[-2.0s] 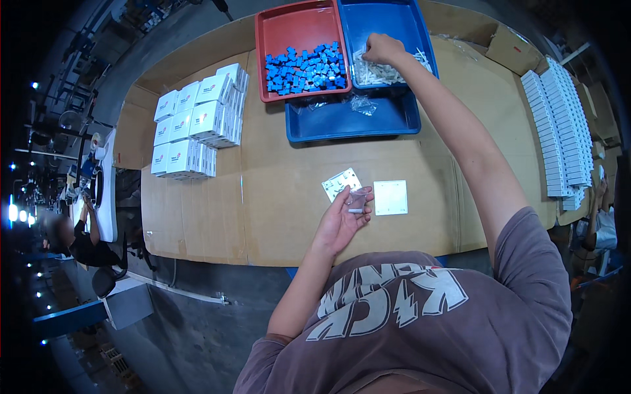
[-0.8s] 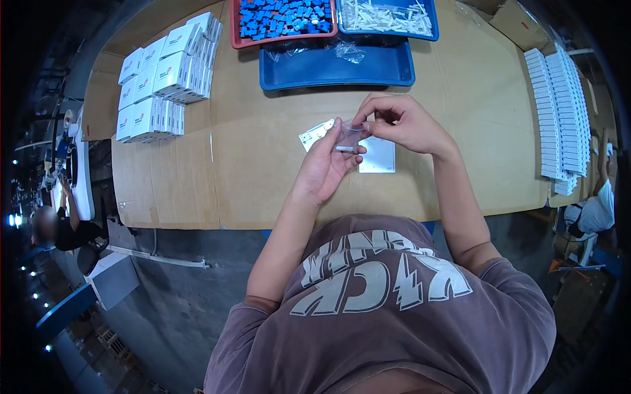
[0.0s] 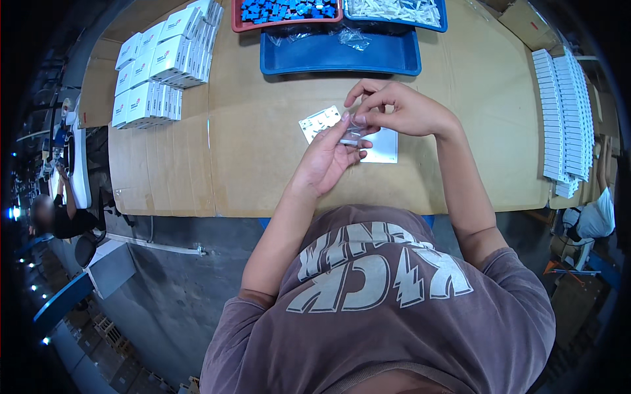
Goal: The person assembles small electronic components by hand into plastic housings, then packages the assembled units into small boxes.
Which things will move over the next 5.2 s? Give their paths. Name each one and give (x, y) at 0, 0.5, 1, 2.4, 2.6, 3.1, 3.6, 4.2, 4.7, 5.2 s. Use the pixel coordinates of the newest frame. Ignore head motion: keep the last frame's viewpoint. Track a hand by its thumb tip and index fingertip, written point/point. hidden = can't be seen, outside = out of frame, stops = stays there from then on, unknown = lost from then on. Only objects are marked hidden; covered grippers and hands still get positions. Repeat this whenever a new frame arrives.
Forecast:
thin white sleeve: hidden hidden (409, 18) (356, 120) hidden hidden hidden hidden hidden hidden
thin white sleeve: hidden hidden hidden hidden hidden hidden hidden hidden outside (403, 36)
left hand: (341, 114)/(363, 120) (341, 114)/(361, 117) (334, 115)/(362, 119) (337, 117)/(361, 120) (342, 121)/(364, 124) (339, 119)/(361, 127) (338, 122)/(359, 126) (330, 123)/(357, 125) (327, 121)/(356, 121) (327, 116)/(351, 112)
right hand: (362, 120)/(359, 124) (354, 113)/(349, 123) (405, 24)/(398, 23) (362, 117)/(360, 113) (363, 126)/(359, 119) (361, 128)/(354, 128) (350, 127)/(347, 131) (418, 16)/(416, 14) outside (421, 42)/(411, 36)

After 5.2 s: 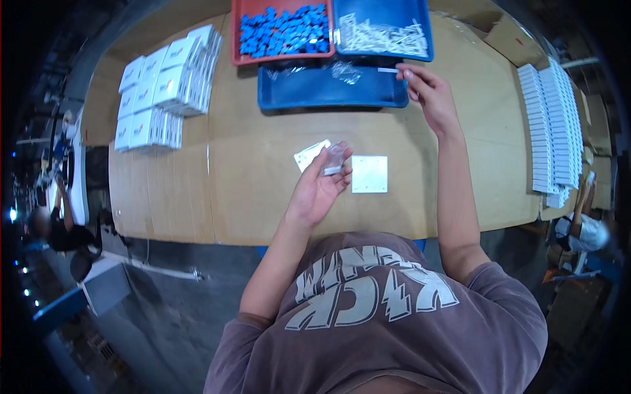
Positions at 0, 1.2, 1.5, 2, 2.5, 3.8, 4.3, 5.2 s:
thin white sleeve: (388, 70) (335, 152) hidden hidden hidden hidden hidden hidden
left hand: (319, 151)/(341, 146) (322, 152)/(344, 152) (322, 152)/(347, 153) (335, 156)/(344, 156) (320, 149)/(322, 144) (327, 151)/(326, 145) (327, 152)/(329, 149) (319, 149)/(322, 145)
right hand: (405, 75)/(396, 69) (339, 154)/(341, 152) (348, 167)/(349, 161) (339, 143)/(338, 124) (341, 147)/(338, 139) (336, 147)/(333, 142) (345, 151)/(342, 150) (349, 149)/(341, 138)

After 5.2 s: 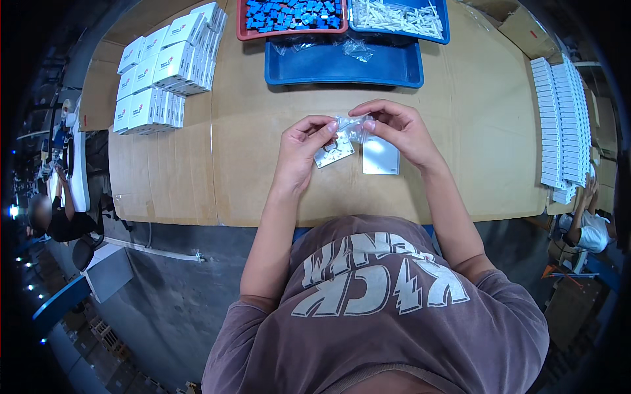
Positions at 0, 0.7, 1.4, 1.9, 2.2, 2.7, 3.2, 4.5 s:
small clear zip bag: (352, 128) (347, 129) (344, 130) (342, 120) (342, 120) (341, 118) (330, 138) (328, 142)
left hand: (332, 125)/(335, 122) (336, 130)/(332, 124) (331, 125)/(331, 123) (338, 129)/(329, 108) (337, 128)/(327, 105) (331, 131)/(327, 118) (324, 145)/(320, 136) (320, 150)/(318, 143)
right hand: (365, 127)/(356, 114) (357, 129)/(350, 115) (353, 133)/(347, 115) (355, 128)/(349, 104) (353, 127)/(349, 101) (358, 122)/(352, 107) (346, 135)/(343, 127) (341, 142)/(344, 139)

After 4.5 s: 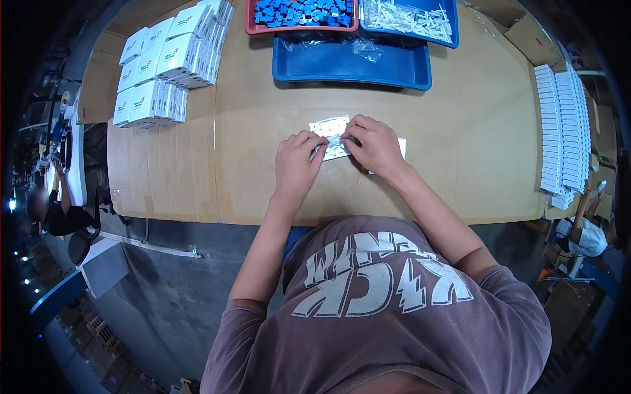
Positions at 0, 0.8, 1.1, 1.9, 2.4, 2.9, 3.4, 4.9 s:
blue plastic connector: hidden hidden hidden hidden (385, 5) (349, 93) (322, 127) (319, 119)
left hand: (325, 149)/(323, 142) (330, 162)/(326, 147) (331, 163)/(327, 148) (338, 162)/(319, 128) (337, 160)/(318, 128) (338, 157)/(315, 122) (338, 160)/(312, 122) (349, 155)/(315, 118)
right hand: (347, 142)/(350, 139) (346, 145)/(348, 140) (347, 150)/(346, 146) (344, 13)/(352, 5) (401, 10)/outside (347, 96)/(344, 89) (330, 135)/(321, 120) (396, 170)/(394, 149)

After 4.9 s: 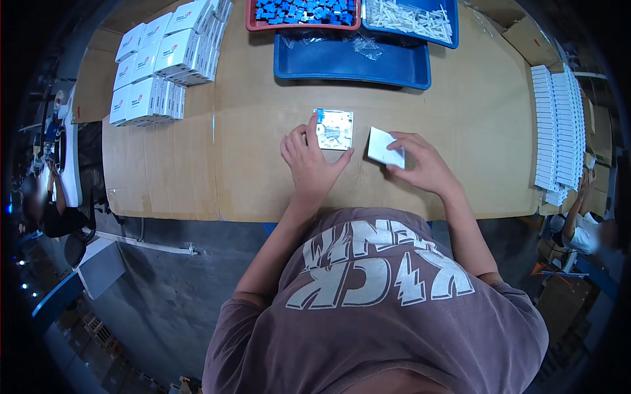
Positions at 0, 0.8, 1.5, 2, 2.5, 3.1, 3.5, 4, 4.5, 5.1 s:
small clear zip bag: (334, 133) (329, 133) (335, 148) (344, 147) (344, 149) (347, 152) (353, 150) (355, 146) hidden hidden
white plastic housing base: (333, 129) (325, 133) (337, 149) (345, 149) (347, 150) (349, 153) (354, 151) (357, 148) (347, 148) (353, 133)
white plastic housing lid: (386, 148) (389, 123) (382, 113) (364, 123) (350, 128) (347, 135) (352, 132) (355, 131) (348, 139) (353, 130)
blue plastic connector: (319, 116) (319, 120) (353, 160) (362, 158) (364, 156) (366, 162) (369, 162) (371, 159) hidden hidden
left hand: (348, 151)/(315, 116) (338, 149)/(300, 115) (308, 130)/(350, 127) (314, 131)/(355, 130) (315, 131)/(350, 126) (320, 129)/(355, 125) (328, 127)/(361, 127) (336, 124)/(365, 128) (321, 120)/(352, 122) (340, 114)/(350, 105)
right hand: (395, 167)/(392, 146) (384, 142)/(398, 109) (406, 95)/(369, 86) (370, 109)/(345, 106) (351, 127)/(332, 119) (348, 135)/(331, 127) (351, 131)/(337, 129) (348, 127)/(340, 134) (343, 143)/(328, 126) (362, 116)/(358, 89)

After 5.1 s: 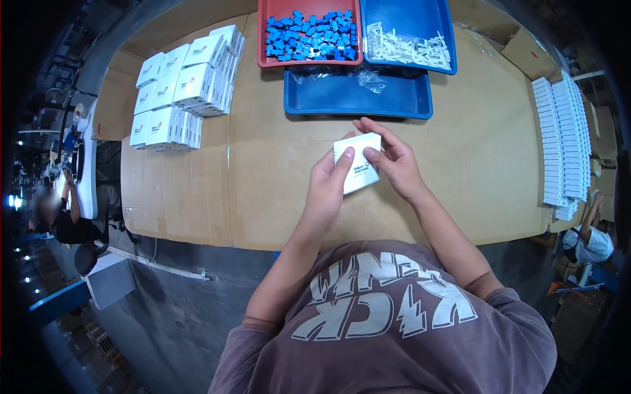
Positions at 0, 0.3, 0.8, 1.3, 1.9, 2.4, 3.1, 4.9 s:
white plastic housing base: (358, 165) (358, 158) (360, 161) (358, 147) (348, 156) (368, 163) (361, 171) (363, 173)
white plastic housing lid: (358, 163) (358, 164) (360, 170) (358, 159) (350, 166) (368, 173) (361, 184) (365, 182)
blue plastic connector: hidden hidden hidden hidden hidden (352, 161) (335, 177) hidden
left hand: (344, 147)/(356, 138) (357, 162)/(358, 141) (357, 170)/(361, 150) (348, 158)/(333, 125) (356, 171)/(348, 154) (361, 179)/(352, 146) (356, 193)/(345, 159) (362, 186)/(355, 160)
right hand: (366, 149)/(363, 123) (373, 157)/(368, 139) (375, 163)/(372, 151) (376, 167)/(377, 146) (365, 173)/(366, 150) (369, 188)/(367, 162) (370, 192)/(369, 163) (367, 190)/(360, 161)

